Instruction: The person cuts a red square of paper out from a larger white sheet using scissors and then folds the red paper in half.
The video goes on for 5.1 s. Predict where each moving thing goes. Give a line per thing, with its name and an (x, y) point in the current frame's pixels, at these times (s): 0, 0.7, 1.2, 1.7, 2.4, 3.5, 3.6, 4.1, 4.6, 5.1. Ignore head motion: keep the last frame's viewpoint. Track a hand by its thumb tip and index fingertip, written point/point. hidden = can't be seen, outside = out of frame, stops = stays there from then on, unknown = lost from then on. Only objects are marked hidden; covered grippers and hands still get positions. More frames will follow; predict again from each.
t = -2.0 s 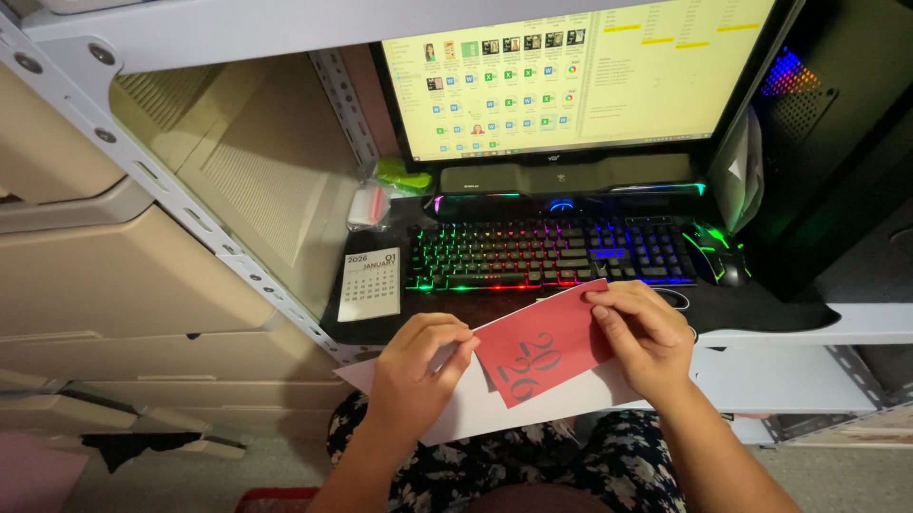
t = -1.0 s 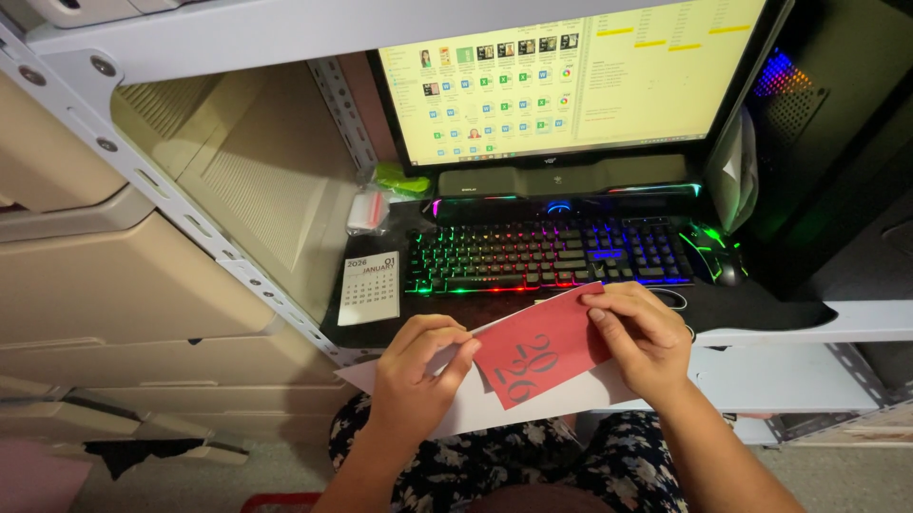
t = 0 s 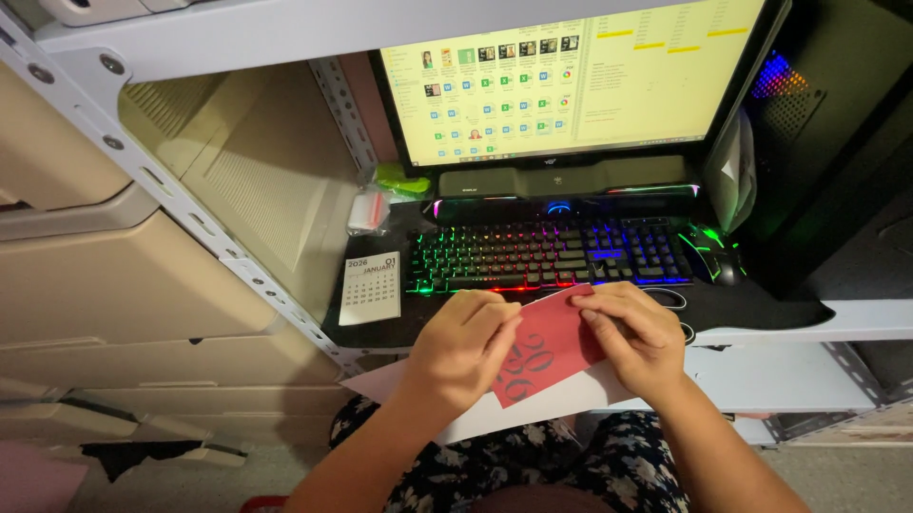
red card printed 2026: (542, 343) (546, 330) (489, 290) (479, 281) (507, 343) (403, 306) (402, 307) (394, 299) (394, 314) (411, 326)
large white paper sheet: (492, 406) (544, 398) (541, 326) (530, 308) (549, 363) (474, 237) (472, 235) (469, 212) (464, 217) (470, 223)
black and white scissors: (666, 301) (666, 301) (666, 301) (666, 301) (666, 301) (630, 316) (627, 314) (559, 431) (482, 413) (489, 381)
left hand: (515, 313)/(519, 314) (514, 358)/(536, 317) (482, 345)/(475, 287) (477, 331)/(460, 282) (495, 388)/(522, 329) (454, 323)/(389, 304) (453, 320)/(387, 306) (454, 310)/(376, 302) (458, 318)/(376, 319) (474, 335)/(399, 333)
right hand: (587, 310)/(577, 303) (566, 293)/(551, 265) (630, 220)/(619, 205) (641, 294)/(640, 273) (528, 316)/(529, 313) (659, 345)/(647, 306) (670, 349)/(656, 314) (577, 483)/(567, 423) (529, 477)/(487, 394) (529, 432)/(498, 366)

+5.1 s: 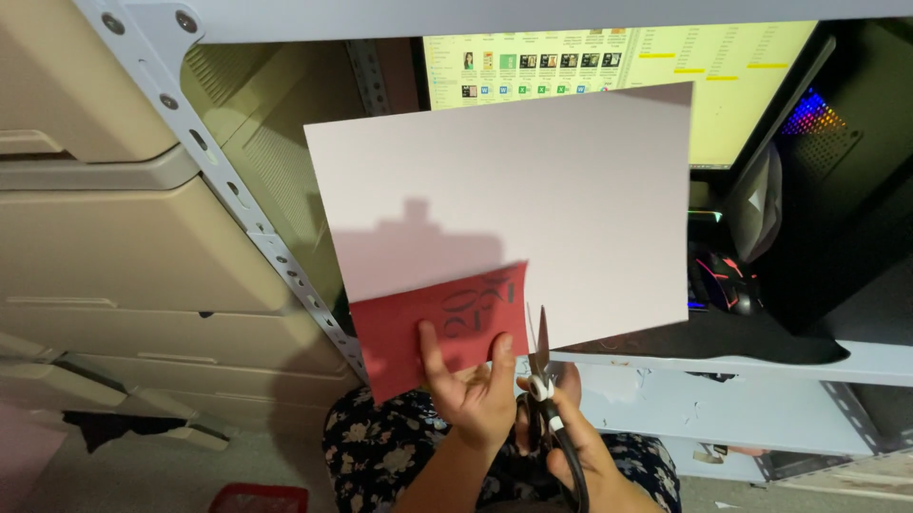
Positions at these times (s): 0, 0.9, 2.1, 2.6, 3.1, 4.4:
black and white scissors: (544, 392) (545, 390) (555, 393) (559, 389) (566, 389) (570, 386)
left hand: (502, 344)/(428, 334) (517, 348)/(434, 337) (516, 355)/(435, 348) (521, 346)/(436, 337) (521, 346)/(438, 334) (521, 337)/(442, 321)
right hand: (559, 449)/(523, 378) (561, 453)/(524, 382) (568, 465)/(520, 390) (569, 456)/(512, 410) (573, 454)/(516, 424) (563, 444)/(528, 441)

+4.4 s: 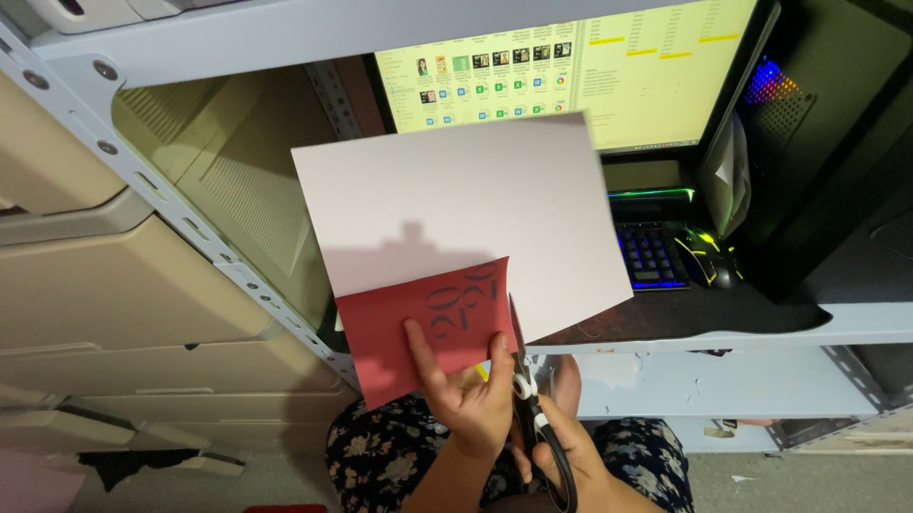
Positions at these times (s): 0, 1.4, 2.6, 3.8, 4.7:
red card printed 2026: (428, 328) (413, 327) (424, 331) (478, 395) (463, 364)
large white paper sheet: (465, 245) (449, 252) (444, 254) (505, 324) (607, 308)
black and white scissors: (525, 388) (533, 428) (611, 439) (591, 451) (642, 444)
left hand: (498, 338)/(414, 331) (484, 339)/(394, 328) (496, 343)/(408, 335) (455, 409)/(436, 348) (442, 392)/(451, 356)
right hand: (541, 442)/(511, 442) (520, 482)/(507, 428) (591, 455)/(583, 454) (571, 493)/(564, 382) (635, 495)/(593, 422)

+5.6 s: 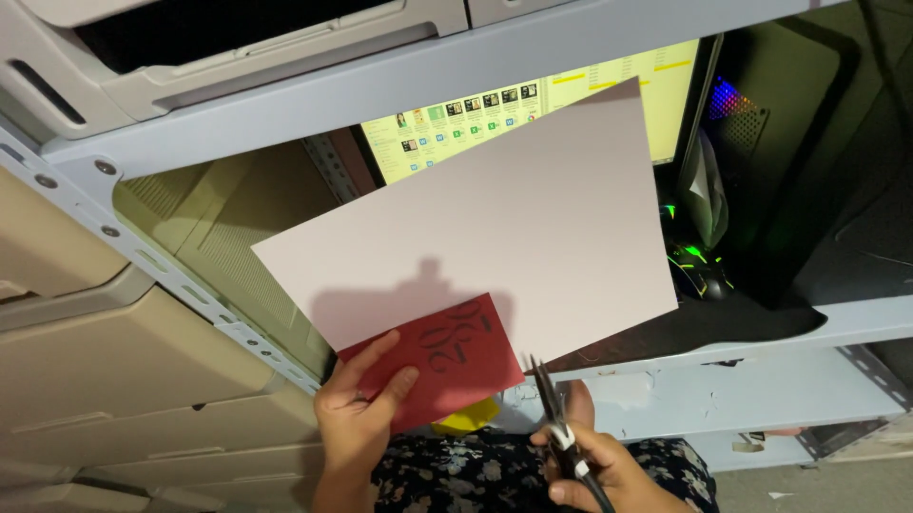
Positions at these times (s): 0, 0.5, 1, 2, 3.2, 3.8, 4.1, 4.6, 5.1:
red card printed 2026: (431, 362) (451, 374) (455, 386) (460, 394) (458, 392) (459, 393) (462, 396) (464, 396) (432, 367)
large white paper sheet: (482, 259) (502, 274) (514, 289) (509, 304) (501, 305) (501, 306) (506, 307) (504, 309) (483, 292)
black and white scissors: (561, 433) (554, 426) (552, 430) (552, 419) (549, 419) (549, 421) (552, 421) (551, 422) (548, 464)
left hand: (411, 370)/(389, 336) (427, 382)/(408, 344) (433, 395)/(415, 353) (440, 400)/(426, 354) (440, 401)/(427, 357) (441, 401)/(428, 356) (441, 402)/(430, 356) (443, 402)/(433, 356) (414, 371)/(413, 329)
right hand: (549, 483)/(533, 437) (545, 475)/(529, 437) (539, 478)/(521, 440) (530, 455)/(523, 394) (530, 459)/(522, 408) (528, 458)/(520, 409) (531, 458)/(522, 408) (528, 458)/(524, 404) (563, 511)/(542, 482)

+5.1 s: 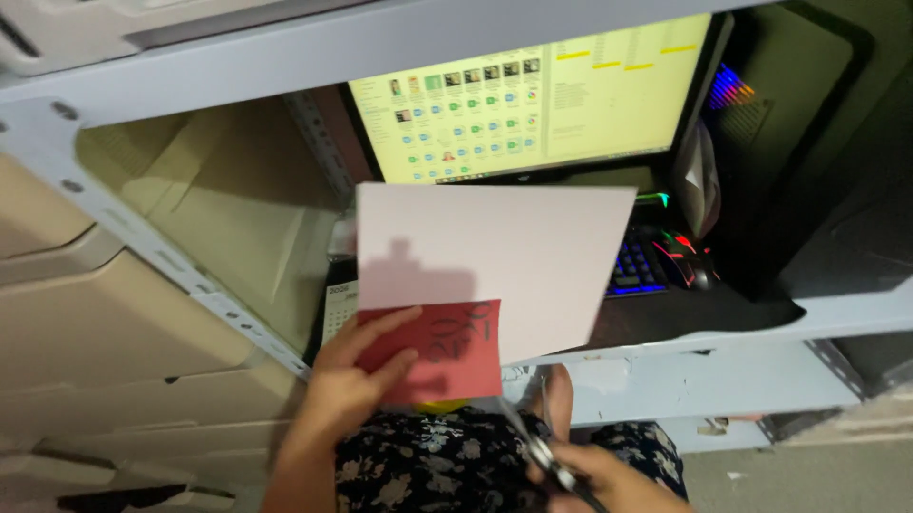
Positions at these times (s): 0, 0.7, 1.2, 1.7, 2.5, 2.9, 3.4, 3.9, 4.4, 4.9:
red card printed 2026: (431, 352) (486, 347) (490, 359) (501, 371) (497, 350) (496, 337) (512, 321) (469, 286) (446, 289) (451, 312)
large white paper sheet: (488, 278) (577, 365) (553, 365) (551, 390) (551, 390) (546, 383) (564, 369) (536, 332) (540, 305) (542, 332)
black and white scissors: (541, 452) (731, 254) (690, 248) (537, 285) (557, 264) (575, 250) (589, 241) (738, 293) (562, 434) (552, 419)
left hand: (412, 355)/(414, 312) (468, 333)/(501, 341) (484, 346)/(520, 343) (518, 357)/(522, 323) (482, 313)/(492, 277) (475, 303)/(487, 278) (483, 376)/(498, 332) (461, 346)/(463, 312) (456, 349)/(458, 321) (457, 382)/(459, 343)
right hand: (555, 499)/(533, 470) (678, 326)/(690, 256) (647, 268)/(684, 218) (563, 313)/(530, 258) (568, 296)/(550, 244) (573, 290)/(569, 236) (592, 276)/(586, 228) (677, 336)/(682, 307) (575, 480)/(535, 460) (571, 455)/(519, 443)

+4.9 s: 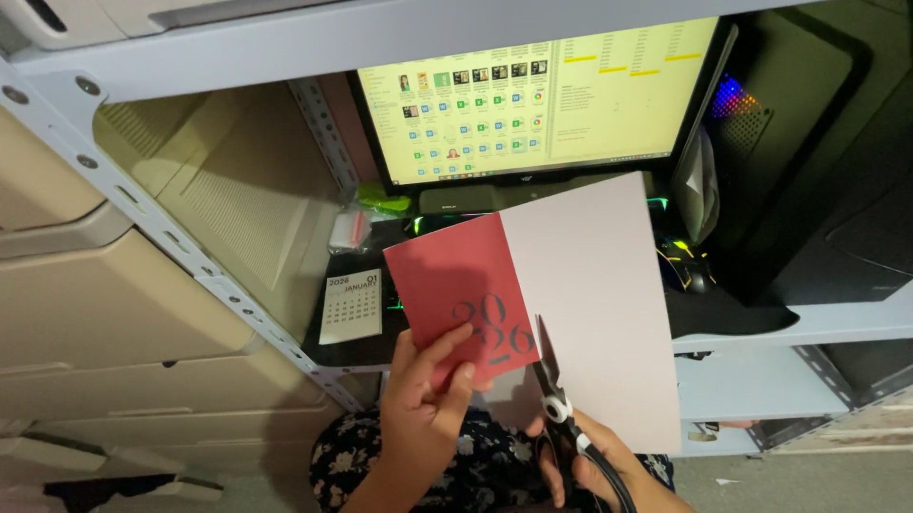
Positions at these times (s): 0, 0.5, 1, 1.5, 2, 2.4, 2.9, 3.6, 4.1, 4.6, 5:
red card printed 2026: (461, 299) (457, 302) (457, 308) (481, 316) (485, 325) stops
large white paper sheet: (549, 321) (537, 318) (536, 322) (534, 357) stops
black and white scissors: (556, 406) (549, 408) (548, 410) (549, 420) (566, 455) (551, 422) (554, 445) (548, 421) stops
left hand: (465, 368)/(468, 329) (463, 369)/(468, 331) (465, 366)/(472, 332) (493, 353)/(490, 332) (497, 360)/(493, 340) (497, 360)/(493, 340) (495, 360)/(493, 342) (498, 364)/(495, 345) stops
right hand: (575, 440)/(523, 430) (561, 451)/(522, 425) (558, 449)/(521, 422) (562, 438)/(529, 451) (570, 483)/(548, 467) (559, 450)/(533, 442) (564, 479)/(540, 466) (559, 449)/(530, 448) stops

